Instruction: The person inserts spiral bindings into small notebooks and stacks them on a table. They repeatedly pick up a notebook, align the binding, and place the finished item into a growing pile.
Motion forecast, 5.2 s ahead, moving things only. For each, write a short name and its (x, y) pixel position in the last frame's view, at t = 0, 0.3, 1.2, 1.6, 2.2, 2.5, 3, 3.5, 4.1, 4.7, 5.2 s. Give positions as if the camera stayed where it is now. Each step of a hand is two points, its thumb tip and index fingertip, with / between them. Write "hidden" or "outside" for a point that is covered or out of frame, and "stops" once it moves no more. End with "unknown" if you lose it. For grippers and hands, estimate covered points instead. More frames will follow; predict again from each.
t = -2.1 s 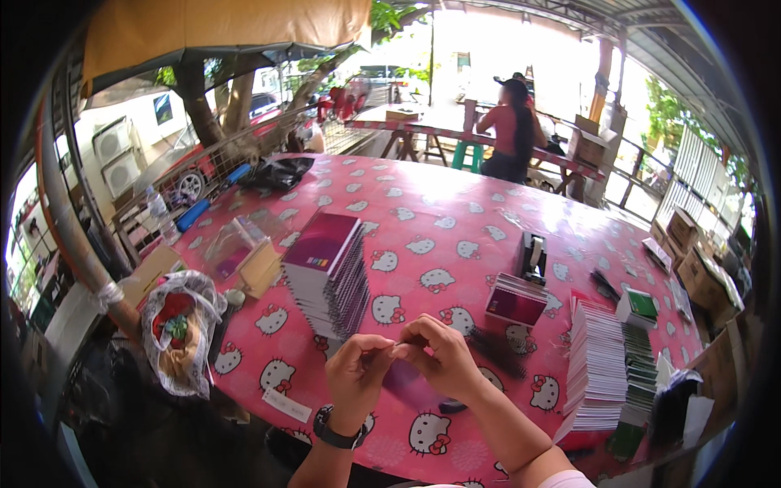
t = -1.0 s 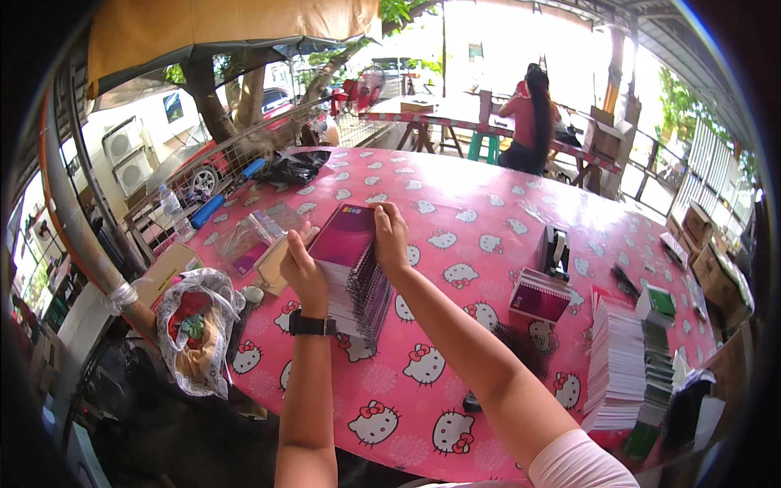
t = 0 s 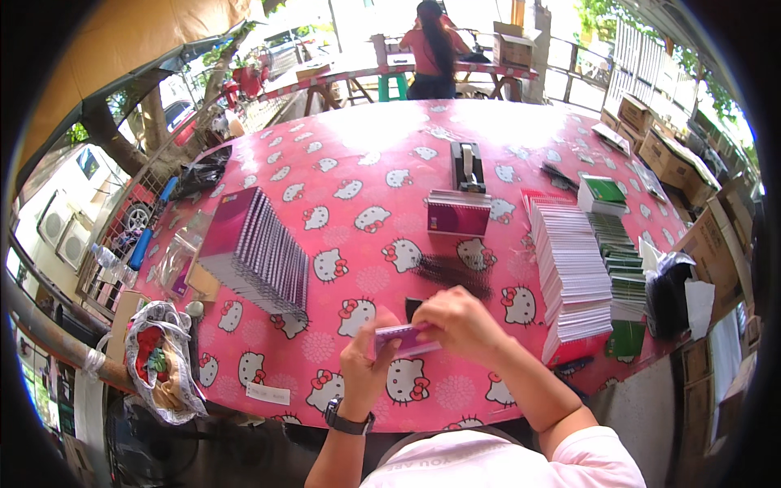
purple notebook: (405, 340) (393, 370) (389, 345) (394, 344) (398, 359) (397, 361) (375, 371) (384, 378) (386, 387) (384, 379) (387, 375)
curved black binding tool: (415, 309) (415, 309) (415, 309) (415, 309) (415, 309) (415, 309) (413, 321) (439, 378) (422, 362) (404, 364) (398, 344)
black spiral coil: hidden hidden (432, 265) (432, 321) (441, 341) (435, 350) (442, 354) (449, 391) (434, 386) (419, 381) (405, 373)
left hand: (393, 347)/(376, 324) (392, 377)/(378, 357) (387, 351)/(394, 337) (383, 349)/(392, 335) (400, 358)/(400, 348) (401, 360)/(400, 353) (428, 371)/(419, 364) (404, 387)/(396, 379) (410, 390)/(378, 344) (386, 378)/(364, 361) (381, 374)/(366, 364)
right hand: (425, 321)/(425, 315) (419, 355)/(417, 349) (447, 286)/(444, 267) (435, 325)/(429, 311) (436, 345)/(428, 338) (434, 354)/(427, 345) (420, 341)/(406, 306) (443, 379)/(422, 366) (415, 368)/(412, 356) (400, 362)/(403, 350) (393, 357)/(397, 330)

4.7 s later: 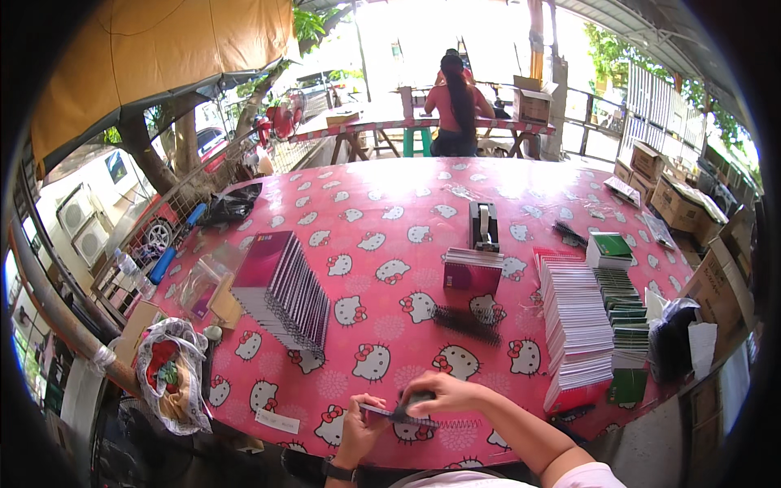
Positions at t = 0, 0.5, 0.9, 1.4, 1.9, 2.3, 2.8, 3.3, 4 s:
purple notebook: (393, 416) (396, 413) (404, 391) (389, 390) (387, 402) (355, 385) (244, 242) (261, 255) (262, 255)
curved black binding tool: (412, 404) (409, 386) (424, 363) stops
black spiral coil: (425, 422) (412, 415) (400, 375) (383, 370) (312, 318) (261, 275) (214, 229) (278, 256) (281, 256)
left hand: (394, 418)/(374, 401) (389, 414)/(376, 404) (386, 381)/(384, 373) (370, 372)/(369, 366) (362, 377)/(359, 374) (343, 367)/(326, 349) (208, 267)/(200, 258) (236, 268)/(239, 262) (286, 280)/(271, 254)
right hand: (409, 402)/(412, 393) (403, 398)/(408, 374) (401, 387)/(401, 370) (380, 375)/(381, 360) (359, 381)/(369, 366) (335, 371)/(340, 357) (308, 187)/(313, 185) (276, 228)/(282, 223) (470, 266)/(471, 256)

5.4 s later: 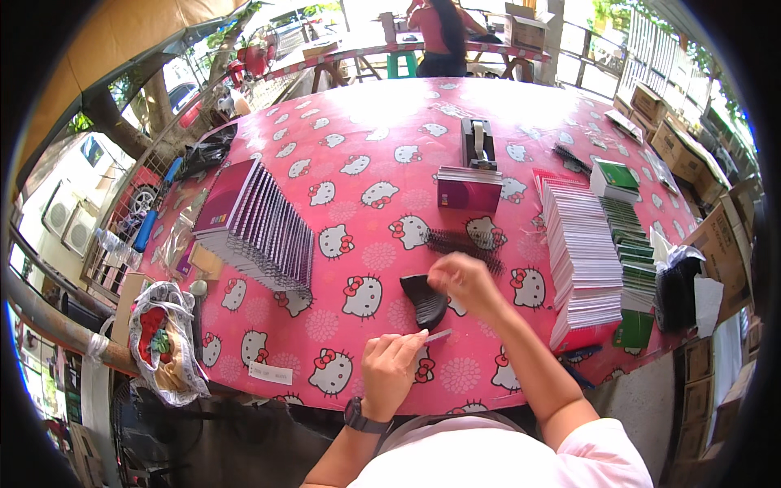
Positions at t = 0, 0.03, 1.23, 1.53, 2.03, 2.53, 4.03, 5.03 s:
purple notebook: (412, 343) (414, 341) (383, 338) (382, 338) (383, 339) (386, 347) (389, 355) (402, 357)
curved black binding tool: (423, 299) (423, 299) (423, 299) (423, 299) (423, 299) (423, 297) (425, 333) (401, 327)
black spiral coil: hidden hidden (420, 302) (447, 317) (436, 325) (438, 336) (447, 354) (422, 348)
left hand: (416, 347)/(424, 333) (417, 346)/(425, 332) (410, 335)/(418, 320) (414, 332)/(415, 324) (415, 332)/(412, 326) (428, 341)/(418, 331) (416, 358)/(392, 312) (369, 342)/(364, 325)
right hand: (431, 279)/(435, 274) (437, 271)/(441, 265) (425, 297)/(419, 276) (441, 326)/(438, 311) (438, 323)/(432, 318) (432, 321)/(423, 298) (426, 342)/(421, 331) (404, 333)/(400, 325)

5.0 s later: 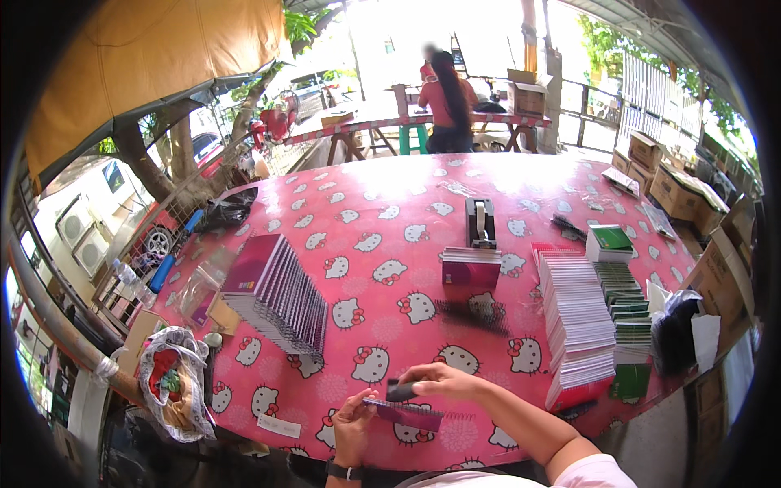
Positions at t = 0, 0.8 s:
curved black binding tool: (404, 390) (436, 339)
black spiral coil: (423, 411) (404, 396)

